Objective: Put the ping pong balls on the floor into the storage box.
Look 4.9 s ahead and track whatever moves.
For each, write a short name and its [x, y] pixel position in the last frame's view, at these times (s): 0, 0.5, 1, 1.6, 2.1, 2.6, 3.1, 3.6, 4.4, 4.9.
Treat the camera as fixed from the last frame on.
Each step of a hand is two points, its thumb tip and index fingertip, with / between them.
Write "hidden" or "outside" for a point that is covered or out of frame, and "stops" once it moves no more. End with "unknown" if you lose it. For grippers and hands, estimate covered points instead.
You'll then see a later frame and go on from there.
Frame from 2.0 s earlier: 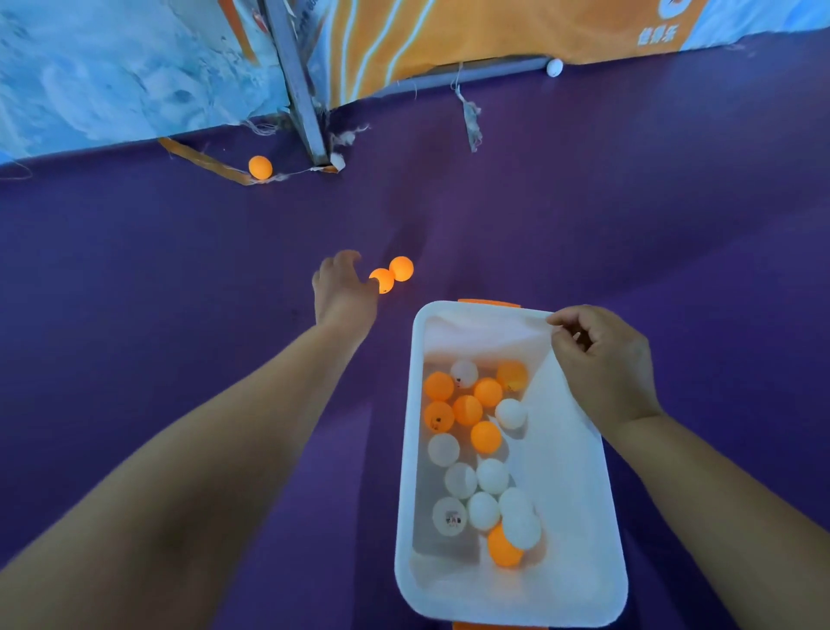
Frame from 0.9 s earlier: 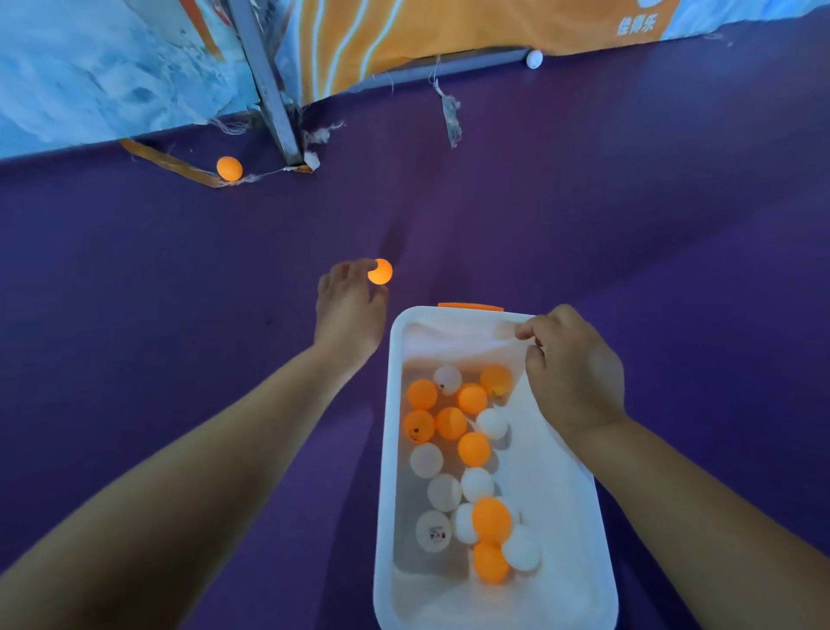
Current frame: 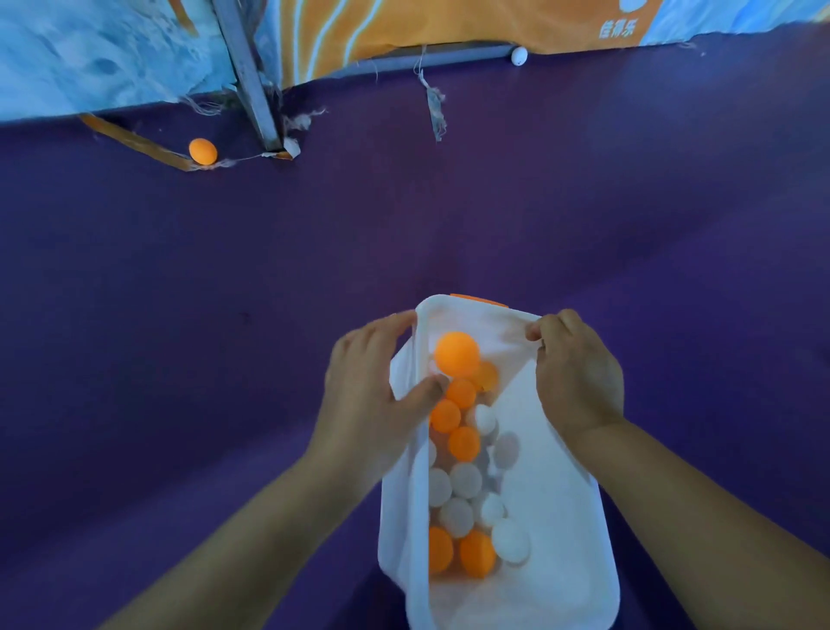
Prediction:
white storage box with orange latches: [503, 465] [495, 475] [468, 472] [292, 306] [406, 198] outside [448, 72] [455, 78] [573, 94] [572, 100]
orange ping pong ball: [202, 152] [202, 152] [202, 152] [202, 152] [202, 152] [202, 152] [202, 152] [239, 69] [573, 118] hidden
white ping pong ball: [519, 56] [519, 56] [519, 56] [519, 56] [519, 56] [519, 56] [519, 56] [519, 56] [519, 56] [548, 43]
left hand: [440, 371]/[419, 310] [422, 394]/[405, 307] [394, 388]/[366, 320] [182, 248]/[98, 185] [328, 147]/[277, 99] [285, 5]/outside [246, 126]/[219, 98] [257, 31]/[240, 24] [534, 32]/[533, 27] [527, 54]/[533, 54]
right hand: [555, 353]/[537, 337] [547, 349]/[531, 334] [520, 333]/[529, 326] [318, 201]/[331, 203] [440, 156]/[434, 160] outside [482, 57]/[482, 63] [489, 63]/[488, 71] [610, 87]/[611, 92] [617, 97]/[615, 98]

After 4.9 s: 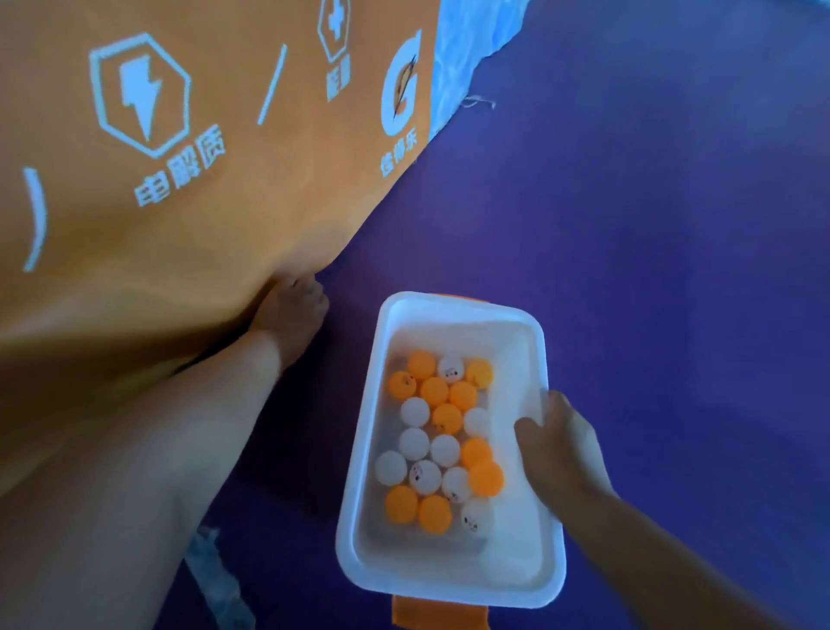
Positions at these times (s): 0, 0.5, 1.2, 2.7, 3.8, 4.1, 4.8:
white storage box with orange latches: [454, 447] [455, 443] [558, 500] outside hidden hidden hidden
white ping pong ball: [338, 314] [409, 342] [523, 529] hidden hidden hidden hidden
left hand: [310, 311]/[317, 293] [414, 342]/[405, 305] [484, 485]/[477, 497] outside unknown
right hand: [529, 418]/[524, 415] [528, 420]/[527, 411] [617, 471]/[607, 474] outside unknown

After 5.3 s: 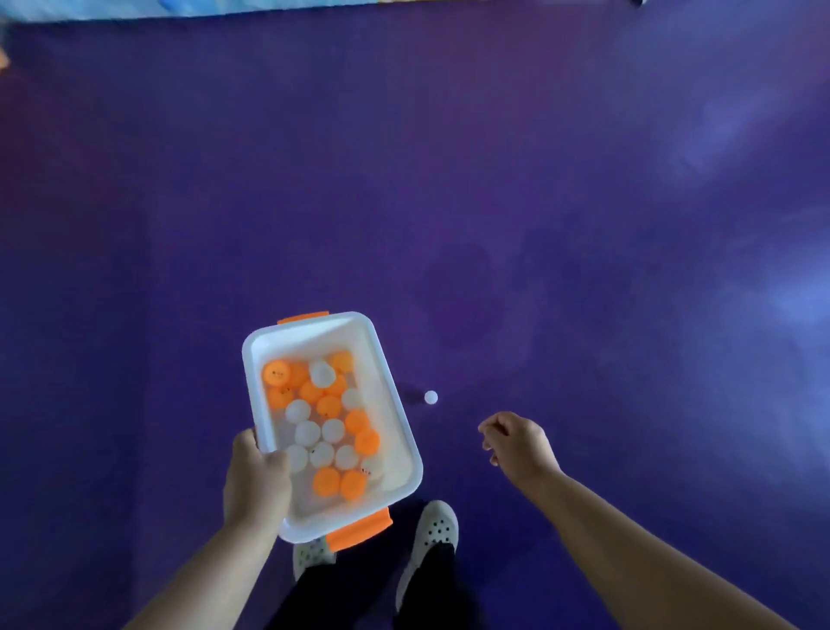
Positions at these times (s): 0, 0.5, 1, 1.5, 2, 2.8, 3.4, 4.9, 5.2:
white storage box with orange latches: [331, 426] [350, 378] [348, 377] [381, 326] [527, 249] outside outside outside outside
white ping pong ball: [431, 397] [431, 397] [426, 392] [373, 321] hidden hidden hidden hidden hidden
left hand: [273, 451]/[269, 440] [320, 383]/[319, 373] [319, 384]/[319, 372] [329, 330]/[334, 320] [421, 204]/[427, 196] outside outside outside outside
right hand: [491, 427]/[479, 437] [425, 391]/[426, 377] [426, 397]/[421, 379] [430, 306]/[438, 266] [649, 291]/[699, 227] unknown

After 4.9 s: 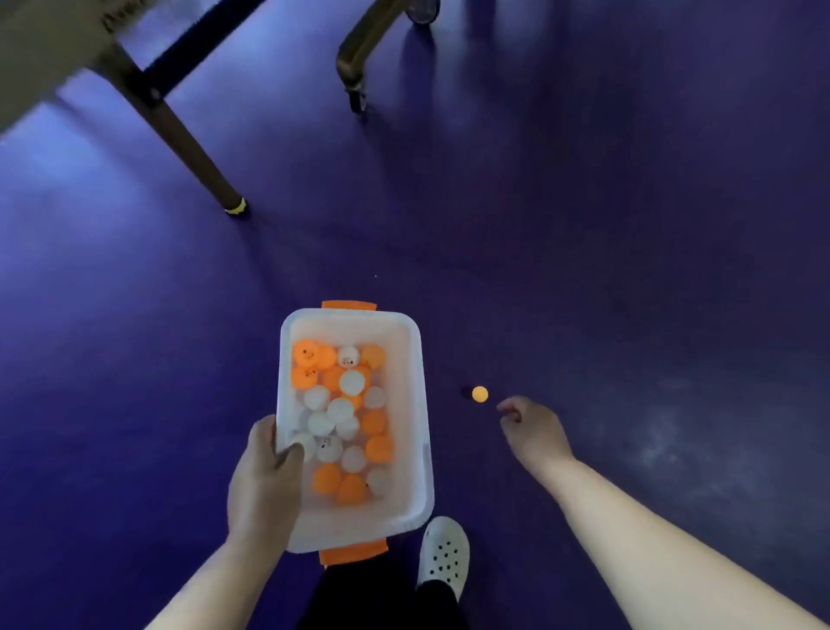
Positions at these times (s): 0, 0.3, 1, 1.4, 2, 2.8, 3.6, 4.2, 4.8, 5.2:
white storage box with orange latches: [354, 429] [367, 390] [342, 392] [169, 449] outside outside outside outside hidden hidden
orange ping pong ball: [480, 394] [480, 394] [416, 376] [233, 437] hidden hidden hidden hidden hidden hidden
left hand: [289, 442]/[292, 430] [329, 399]/[327, 385] [298, 411]/[296, 397] [78, 511]/[64, 483] outside outside outside outside unknown
right hand: [509, 416]/[496, 407] [479, 396]/[474, 380] [402, 382]/[410, 357] [293, 404]/[273, 355] outside outside outside outside unknown

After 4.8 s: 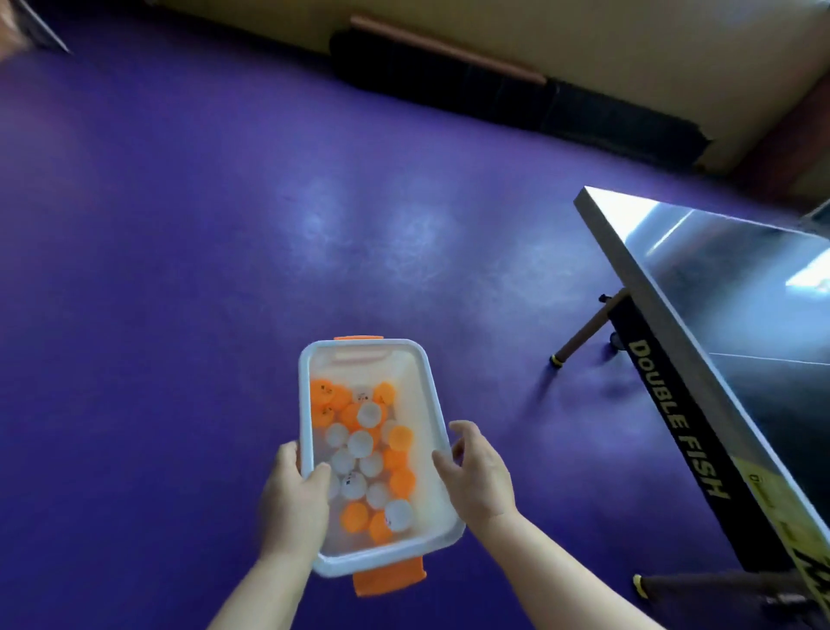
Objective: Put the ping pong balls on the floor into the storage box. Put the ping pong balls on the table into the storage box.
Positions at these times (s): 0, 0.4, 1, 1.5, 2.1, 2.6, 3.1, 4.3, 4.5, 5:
white storage box with orange latches: [377, 455] [417, 456] outside hidden outside outside outside outside outside outside
left hand: [321, 464]/[315, 448] [334, 459]/[331, 440] outside unknown
right hand: [437, 445]/[448, 419] [489, 460]/[498, 443] outside unknown

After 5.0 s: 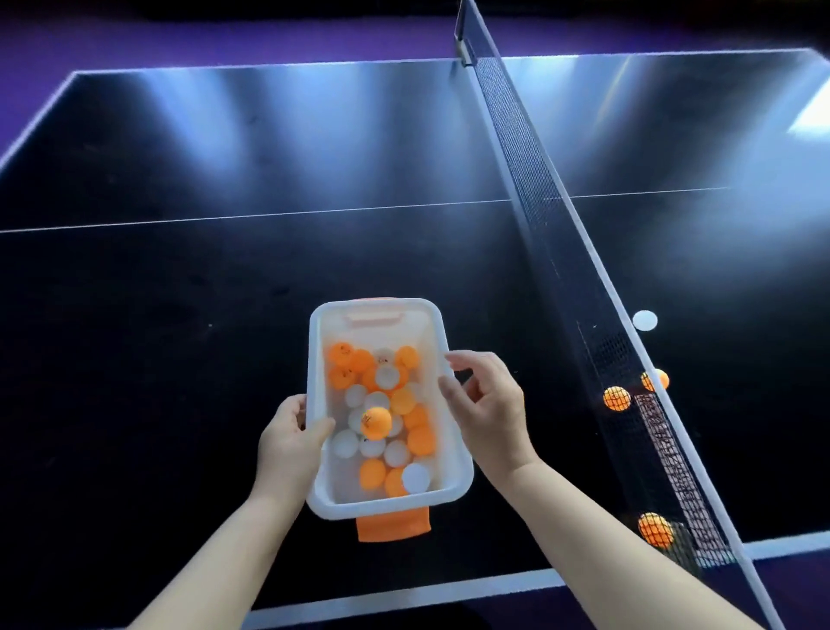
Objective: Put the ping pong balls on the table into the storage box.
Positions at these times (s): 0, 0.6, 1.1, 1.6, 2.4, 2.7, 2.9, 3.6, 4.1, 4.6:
white storage box with orange latches: [386, 408] [370, 366] [480, 342] [814, 391] outside outside outside outside outside [827, 318]
orange ping pong ball: [497, 405] [500, 402] [466, 313] hidden hidden hidden hidden hidden hidden hidden
orange ping pong ball: [655, 381] [655, 381] [655, 381] [655, 381] [655, 381] [655, 381] [655, 381] [655, 381] [650, 366] outside
left hand: [328, 421]/[331, 403] [316, 376]/[317, 360] [425, 340]/[428, 322] [689, 380]/[713, 360] outside outside outside [797, 401]/[761, 387] [704, 375]/[684, 353] outside
right hand: [442, 375]/[442, 358] [491, 406]/[492, 381] [510, 310]/[531, 266] outside outside outside outside outside outside outside

